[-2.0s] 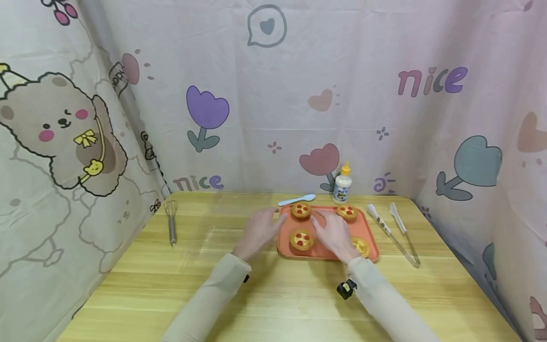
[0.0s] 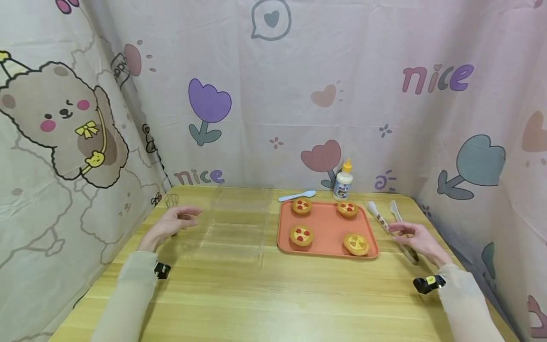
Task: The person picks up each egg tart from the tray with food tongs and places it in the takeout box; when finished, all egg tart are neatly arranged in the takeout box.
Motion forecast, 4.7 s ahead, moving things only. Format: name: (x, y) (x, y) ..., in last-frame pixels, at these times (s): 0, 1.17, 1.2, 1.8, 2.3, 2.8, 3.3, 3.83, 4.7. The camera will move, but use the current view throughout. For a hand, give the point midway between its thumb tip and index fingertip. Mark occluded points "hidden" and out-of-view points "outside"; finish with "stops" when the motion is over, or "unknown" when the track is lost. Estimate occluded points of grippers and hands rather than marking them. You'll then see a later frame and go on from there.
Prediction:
white-tipped metal food tongs: (395, 231) (395, 229) (395, 229) (396, 225) (396, 222) (405, 213) (396, 215) (390, 225) (389, 246)
right hand: (388, 234) (394, 244) (394, 244) (402, 238) (406, 235) (413, 230) (404, 226) (401, 234) (405, 250)

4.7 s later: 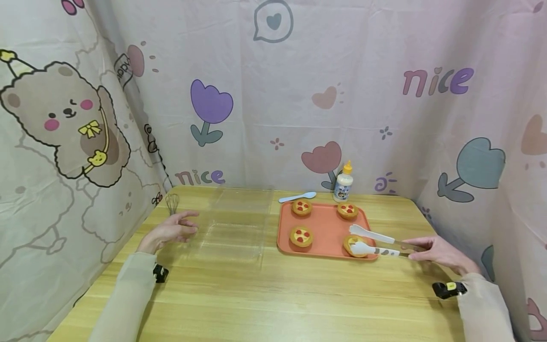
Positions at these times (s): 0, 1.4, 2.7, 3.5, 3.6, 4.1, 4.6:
white-tipped metal food tongs: (389, 246) (388, 246) (355, 230) (333, 222) (329, 222) (311, 218) (293, 215)
egg tart with yellow topping: (356, 246) (354, 243) (323, 225) (302, 217) (298, 218) (279, 215) (263, 212)
right hand: (405, 251) (403, 251) (366, 235) (344, 228) (340, 227) (320, 223) (303, 219)

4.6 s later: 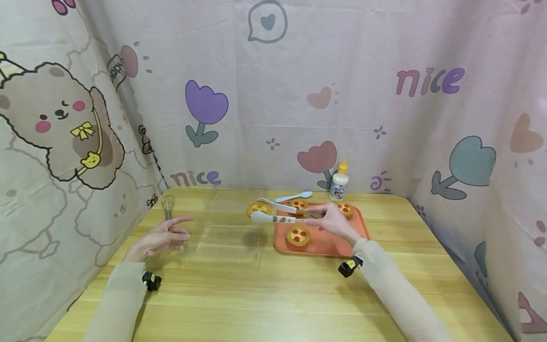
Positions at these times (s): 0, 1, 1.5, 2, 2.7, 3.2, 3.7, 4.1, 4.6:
white-tipped metal food tongs: (289, 215) (265, 217) (254, 221) (247, 222) stops
egg tart with yellow topping: (259, 212) (235, 217) (225, 221) (218, 223) (216, 226) (215, 227) (217, 228) (214, 227) (213, 226)
right hand: (299, 218) (272, 222) (261, 225) (253, 225) stops

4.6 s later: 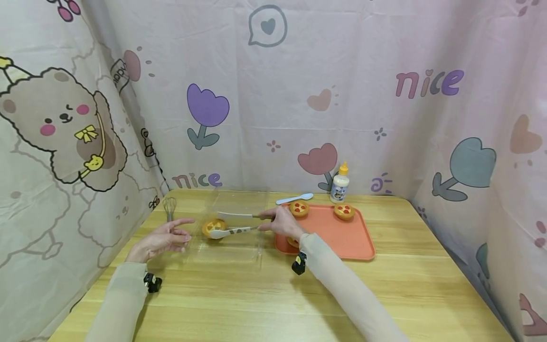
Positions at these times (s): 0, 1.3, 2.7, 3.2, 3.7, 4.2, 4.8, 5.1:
white-tipped metal food tongs: (245, 223) (278, 218) (320, 223) (328, 225) (331, 228) (330, 232) stops
right hand: (251, 224) (282, 221) (328, 224) (337, 226) (340, 230) stops

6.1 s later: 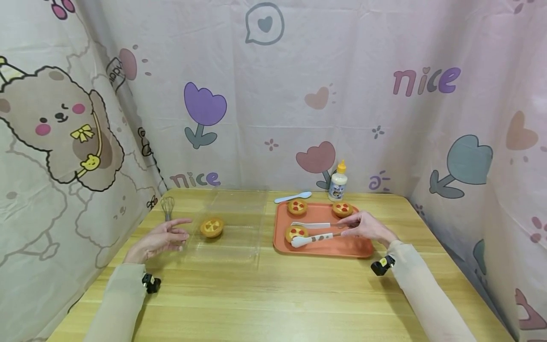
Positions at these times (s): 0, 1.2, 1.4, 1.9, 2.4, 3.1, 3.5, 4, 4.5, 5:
white-tipped metal food tongs: (327, 231) (318, 224) (314, 223) (301, 220) (284, 223) (264, 228) (256, 230) (253, 232) (252, 233) (255, 230)
egg tart with red topping: (297, 234) (286, 226) (281, 225) (268, 223) (252, 226) (233, 233) (225, 238) (222, 242) stops
right hand: (336, 232) (326, 225) (322, 224) (309, 221) (292, 222) (271, 227) (263, 229) (257, 231) (257, 231) (260, 227)

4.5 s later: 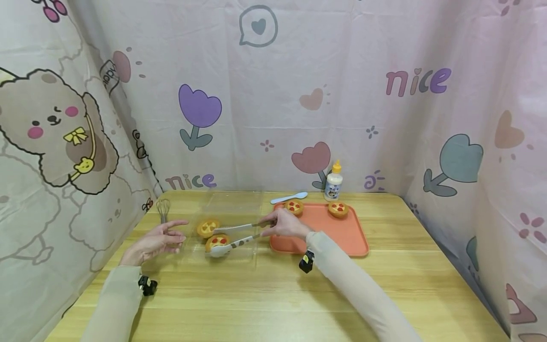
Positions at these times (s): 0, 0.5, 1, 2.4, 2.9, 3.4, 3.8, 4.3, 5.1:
white-tipped metal food tongs: (248, 234) (251, 231) (252, 231) (249, 232) (245, 234) (250, 230) (258, 226) (271, 222) (302, 215)
right hand: (253, 232) (256, 227) (256, 228) (254, 229) (251, 232) (256, 228) (264, 226) (277, 222) (307, 217)

